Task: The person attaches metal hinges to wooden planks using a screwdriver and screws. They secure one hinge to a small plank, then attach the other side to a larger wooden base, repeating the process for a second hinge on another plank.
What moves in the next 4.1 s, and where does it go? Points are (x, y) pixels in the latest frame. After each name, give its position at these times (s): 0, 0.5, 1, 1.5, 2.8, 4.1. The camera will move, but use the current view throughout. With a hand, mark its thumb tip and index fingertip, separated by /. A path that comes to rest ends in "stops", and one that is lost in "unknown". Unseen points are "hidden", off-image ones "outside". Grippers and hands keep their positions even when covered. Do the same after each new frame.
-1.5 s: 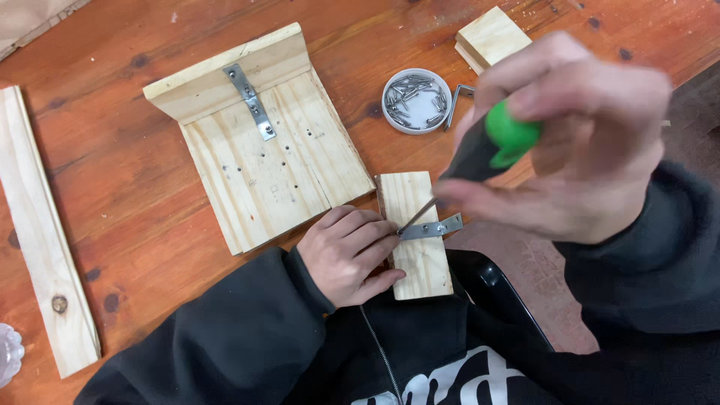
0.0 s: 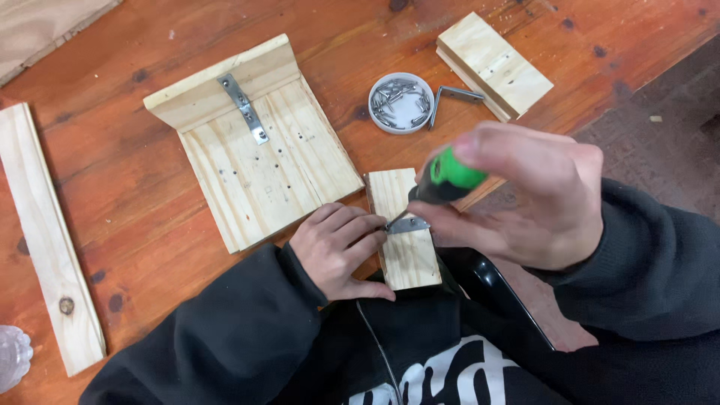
green and black screwdriver: (441, 183) (527, 100) (434, 137) (422, 148) (433, 149) (433, 149)
small wooden plank with metal bracket: (404, 228) (406, 230) (405, 231) (405, 236) (392, 163) (408, 138)
left hand: (400, 300)/(382, 235) (392, 239)/(388, 227) (389, 224)/(383, 227) (393, 232)/(385, 234) (359, 194)/(363, 197) (297, 198)/(259, 152)
right hand: (411, 207)/(458, 146) (554, 98)/(642, 68) (463, 148)/(489, 128) (450, 165)/(455, 146) (367, 221)/(384, 154) (421, 147)/(408, 149)

